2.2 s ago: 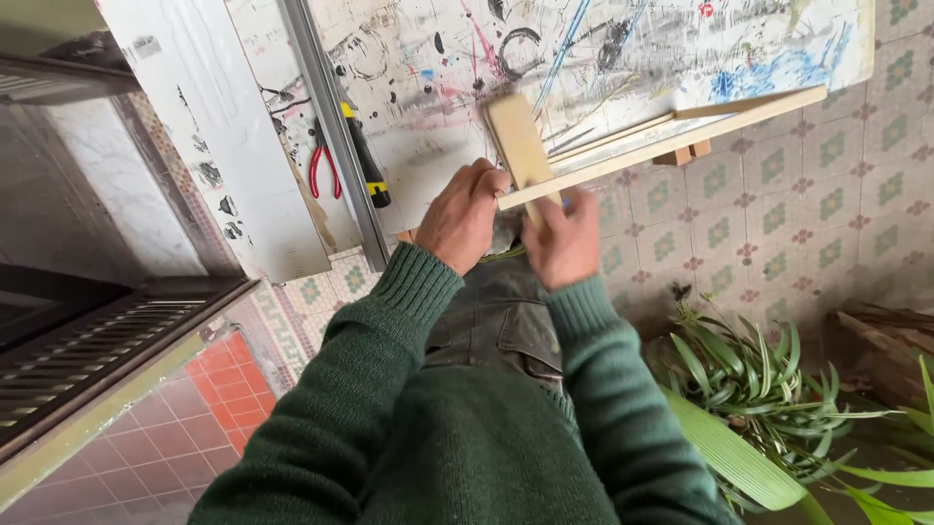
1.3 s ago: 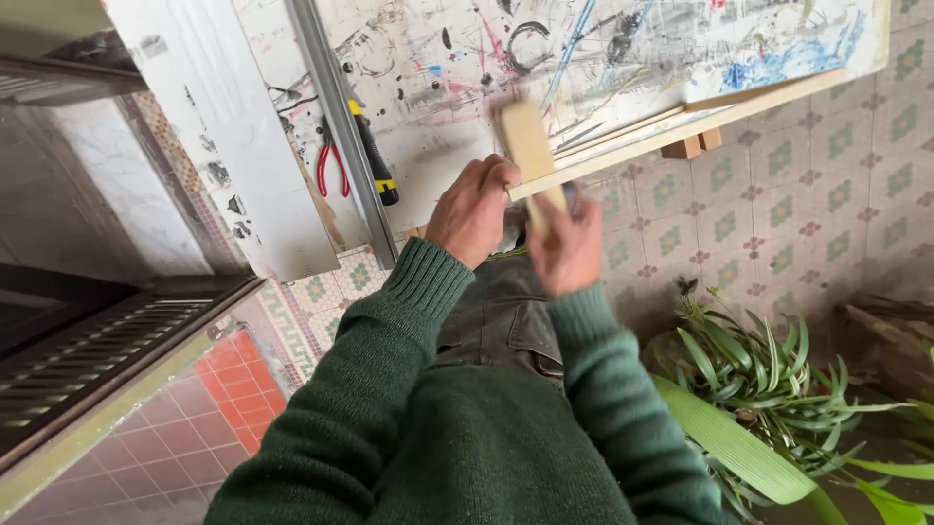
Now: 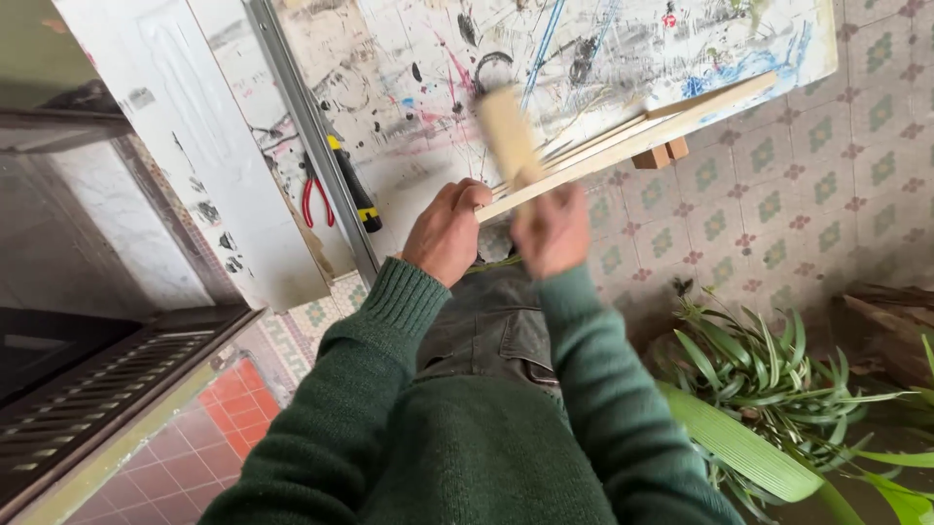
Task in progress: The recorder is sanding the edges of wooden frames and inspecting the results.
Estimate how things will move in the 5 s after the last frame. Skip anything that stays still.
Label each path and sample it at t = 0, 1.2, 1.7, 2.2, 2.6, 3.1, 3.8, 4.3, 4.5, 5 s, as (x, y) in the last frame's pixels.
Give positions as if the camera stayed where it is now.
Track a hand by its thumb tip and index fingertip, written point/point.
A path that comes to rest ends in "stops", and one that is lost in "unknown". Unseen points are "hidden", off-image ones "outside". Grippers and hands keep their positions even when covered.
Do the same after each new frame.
rectangular wooden frame: (598, 150) (601, 149) (600, 150) (592, 135) (543, 84) (531, 66) (525, 56) (523, 61) stops
wooden sanding block: (511, 149) (590, 115) (574, 117) (550, 118) (590, 108) (537, 129) (600, 125) (597, 111) (515, 156) (589, 114)
left hand: (468, 210)/(480, 198) (471, 209)/(481, 197) (476, 208)/(484, 192) (475, 205)/(482, 194) (468, 162)/(459, 149) (454, 139)/(446, 117) (450, 140)/(441, 118) (448, 138)/(441, 118) (445, 139)/(437, 114) (441, 142)/(435, 117)
right hand: (523, 210)/(535, 180) (584, 186)/(601, 140) (568, 188)/(584, 151) (553, 190)/(565, 145) (584, 184)/(601, 136) (549, 191)/(553, 157) (602, 196)/(611, 153) (594, 183)/(604, 143) (525, 224)/(531, 187) (584, 181)/(603, 142)

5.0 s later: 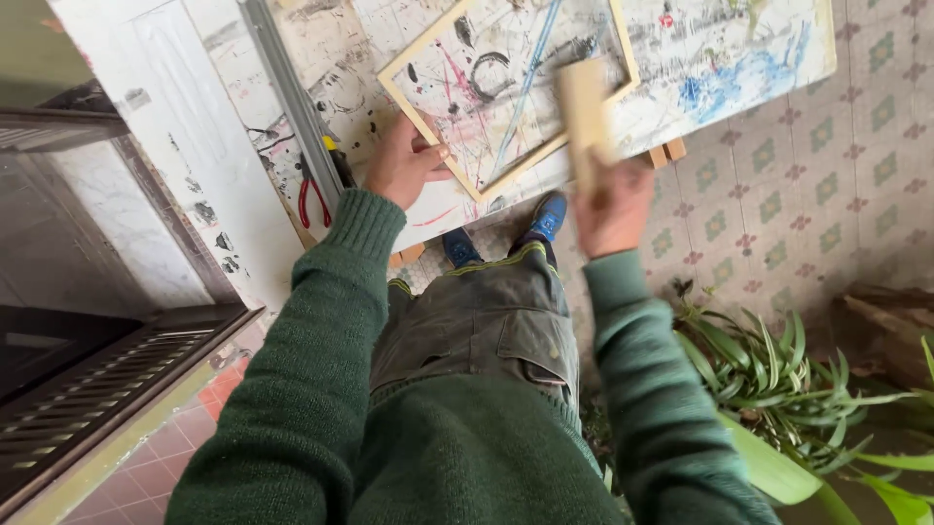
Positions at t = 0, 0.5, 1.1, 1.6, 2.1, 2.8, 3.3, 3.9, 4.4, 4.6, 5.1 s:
rectangular wooden frame: (517, 73) (572, 140) (587, 191) (585, 189) (582, 185) (583, 172) stops
wooden sanding block: (585, 122) (599, 144) (604, 144) (608, 139) (609, 178) (605, 184) (642, 159) (600, 145) (647, 167) (638, 143) (632, 140)
left hand: (440, 148)/(434, 124) (466, 206)/(462, 195) (474, 247)/(472, 218) (551, 194)/(551, 175) (549, 189)/(554, 181) (547, 183)/(552, 184) (551, 182)/(555, 181) (544, 185)/(552, 181) (550, 183)/(552, 178) stops
right hand: (581, 188)/(599, 150) (597, 207)/(607, 170) (600, 205)/(617, 167) (609, 207)/(619, 167) (622, 233)/(627, 199) (620, 241)/(623, 205) (629, 225)/(638, 192) (609, 209)/(618, 176) (649, 234)/(661, 197) (642, 211)/(656, 175) (631, 209)/(641, 174)

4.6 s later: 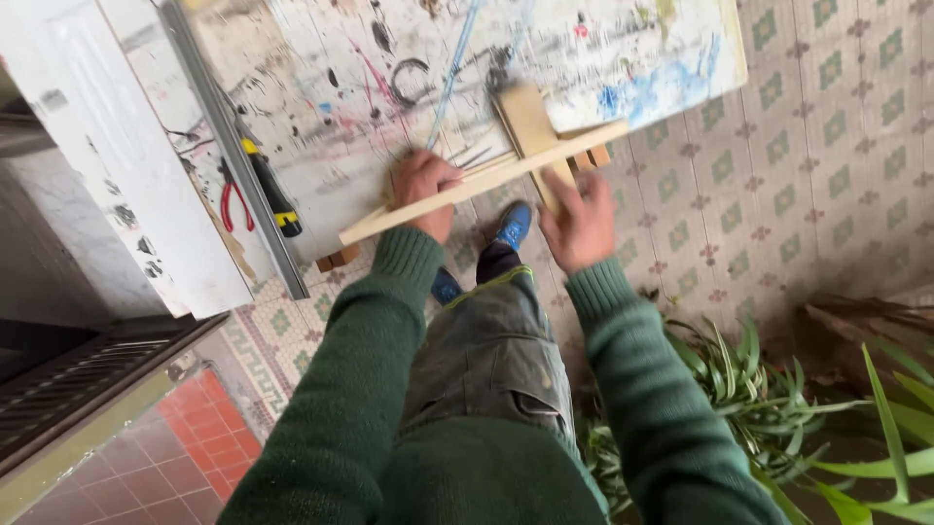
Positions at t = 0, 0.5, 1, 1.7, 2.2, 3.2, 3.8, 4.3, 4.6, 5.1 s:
wooden sanding block: (536, 141) (532, 138) (495, 134) (535, 134) (521, 118) (501, 147) (541, 163) (546, 141) (549, 124) (530, 124)
left hand: (455, 183)/(454, 177) (456, 179)/(453, 176) (454, 183)/(455, 178) (453, 177)/(453, 178) (456, 177)/(452, 171) (458, 181)/(457, 175) (457, 177)/(456, 170) (463, 177)/(461, 173) (473, 174)/(471, 166) (376, 225)/(326, 181)
right hand: (547, 211)/(553, 174) (538, 209)/(542, 173) (507, 205)/(509, 172) (537, 202)/(543, 165) (525, 197)/(531, 157) (517, 213)/(521, 177) (556, 221)/(552, 183) (556, 207)/(558, 167) (555, 194)/(560, 151) (542, 192)/(550, 160)

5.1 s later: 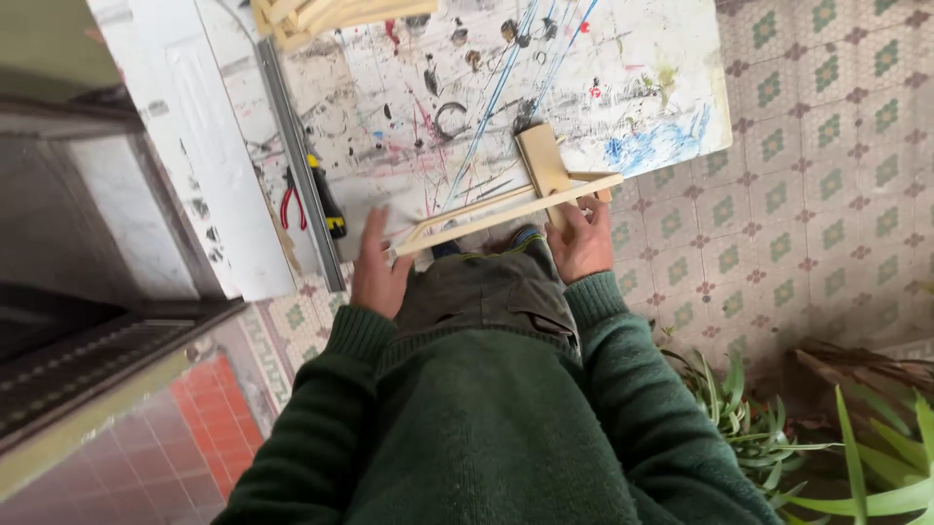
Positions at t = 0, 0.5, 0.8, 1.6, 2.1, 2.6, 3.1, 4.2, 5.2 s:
rectangular wooden frame: (501, 209) (462, 137) (455, 139) (457, 137) (456, 142) (453, 141) (451, 147) (473, 147) (506, 193)
wooden sanding block: (547, 172) (448, 202) (503, 185) (526, 186) (446, 241) (463, 239) (519, 263) (604, 283) (556, 263)
left hand: (409, 245)/(373, 204) (390, 204)/(363, 156) (393, 196)/(362, 147) (393, 194)/(369, 149) (392, 196)/(371, 150) (393, 195)/(368, 148) (388, 197)/(362, 153) (419, 193)/(417, 192) (445, 225)/(437, 217)
right hand: (553, 230)/(562, 204) (469, 255)/(459, 223) (506, 239)/(507, 204) (525, 241)/(533, 209) (466, 274)/(455, 264) (476, 293)/(470, 261) (516, 317)/(524, 283) (612, 333)/(621, 300) (565, 311)/(574, 276)

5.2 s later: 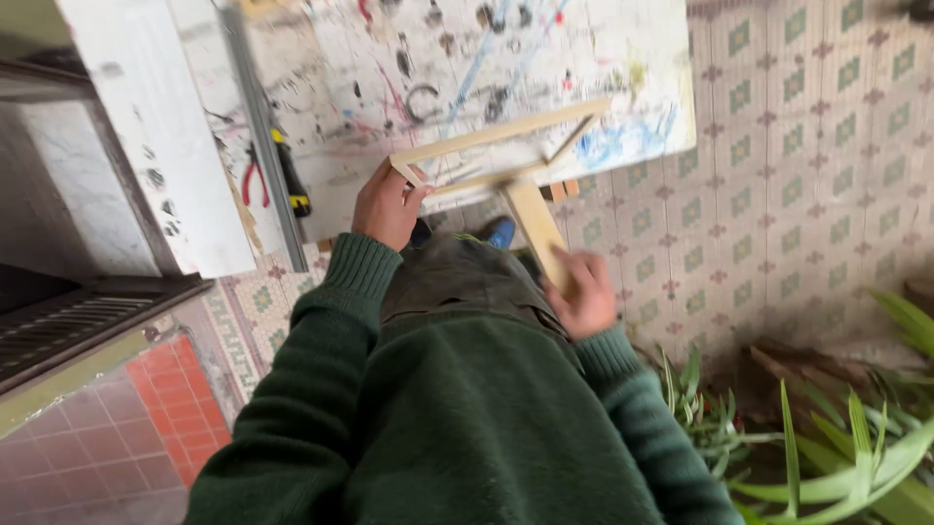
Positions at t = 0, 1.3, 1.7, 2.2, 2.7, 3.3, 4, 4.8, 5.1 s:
rectangular wooden frame: (493, 156) (526, 183) (526, 191) (519, 189) (513, 184) (508, 191) (515, 191) (504, 180) (498, 174)
wooden sanding block: (540, 233) (503, 191) (512, 188) (528, 169) (513, 142) (453, 173) (534, 190) (477, 192) (485, 141)
left hand: (430, 186)/(422, 178) (432, 203)/(438, 193) (421, 208)/(437, 197) (431, 202)/(432, 195) (426, 204)/(434, 190) (432, 198)/(431, 191) (425, 203)/(433, 189) (427, 195)/(430, 189) (430, 192)/(430, 187)
right hand: (547, 282)/(557, 247) (499, 245)/(504, 214) (502, 231)/(513, 210) (507, 226)/(523, 202) (498, 202)/(519, 172) (464, 228)/(471, 196) (521, 245)/(533, 217) (486, 254)/(493, 223) (490, 201)/(501, 166)

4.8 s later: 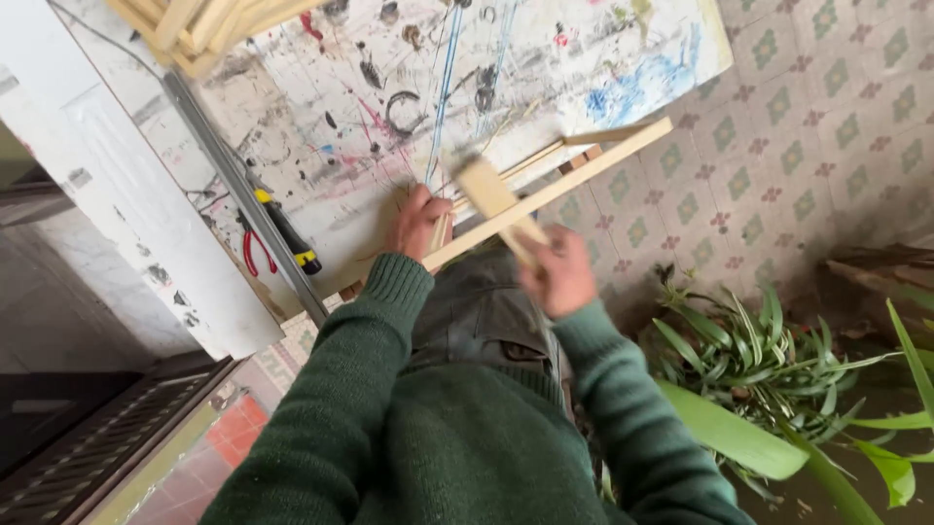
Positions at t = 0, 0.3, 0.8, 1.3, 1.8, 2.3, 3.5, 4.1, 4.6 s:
rectangular wooden frame: (527, 187) (520, 182) (525, 187) (531, 193) (534, 199) (543, 201) (544, 160) (552, 204) (551, 188)
wooden sanding block: (502, 209) (498, 153) (479, 177) (483, 205) (530, 212) (537, 186) (540, 155) (536, 206) (515, 158)
left hand: (449, 225)/(451, 218) (451, 221)/(450, 216) (451, 222)/(450, 215) (444, 221)/(449, 219) (446, 227)/(451, 221) (442, 224)/(452, 220) (476, 224)/(531, 168) (471, 222)/(538, 195) (469, 216)/(526, 194)
right hand: (529, 271)/(528, 238) (519, 215)/(522, 175) (506, 236)/(508, 194) (517, 258)/(511, 229) (551, 260)/(550, 233) (539, 234)/(539, 200) (551, 219)/(555, 184) (537, 255)/(540, 222) (519, 228)/(528, 209)

